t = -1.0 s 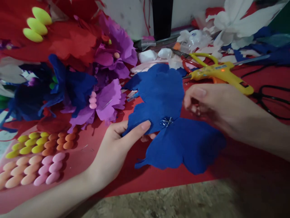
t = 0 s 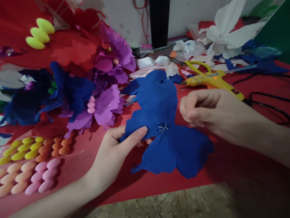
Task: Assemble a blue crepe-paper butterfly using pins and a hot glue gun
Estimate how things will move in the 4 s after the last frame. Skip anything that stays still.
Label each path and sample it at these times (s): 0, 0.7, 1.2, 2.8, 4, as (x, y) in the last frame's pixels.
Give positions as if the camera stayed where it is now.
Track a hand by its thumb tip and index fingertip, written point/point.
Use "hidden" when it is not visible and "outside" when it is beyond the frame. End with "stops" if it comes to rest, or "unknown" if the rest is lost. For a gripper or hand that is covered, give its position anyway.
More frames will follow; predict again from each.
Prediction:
blue crepe-paper butterfly: (162, 127) (159, 124) (157, 122) (163, 132) (162, 129)
left hand: (148, 129)/(150, 140) (147, 126)/(147, 137) (146, 123)/(146, 135) (151, 135)/(153, 149) (155, 137)/(159, 128)
right hand: (181, 119)/(194, 124) (176, 105)/(170, 112) (170, 110)/(172, 115) (155, 138)/(166, 144) (157, 142)/(170, 147)

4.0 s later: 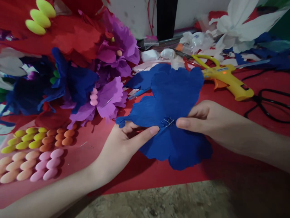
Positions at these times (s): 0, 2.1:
blue crepe-paper butterfly: (168, 122) (167, 154)
left hand: (159, 130)/(163, 121) (171, 148)/(169, 159)
right hand: (163, 134)/(175, 141) (156, 165)/(165, 171)

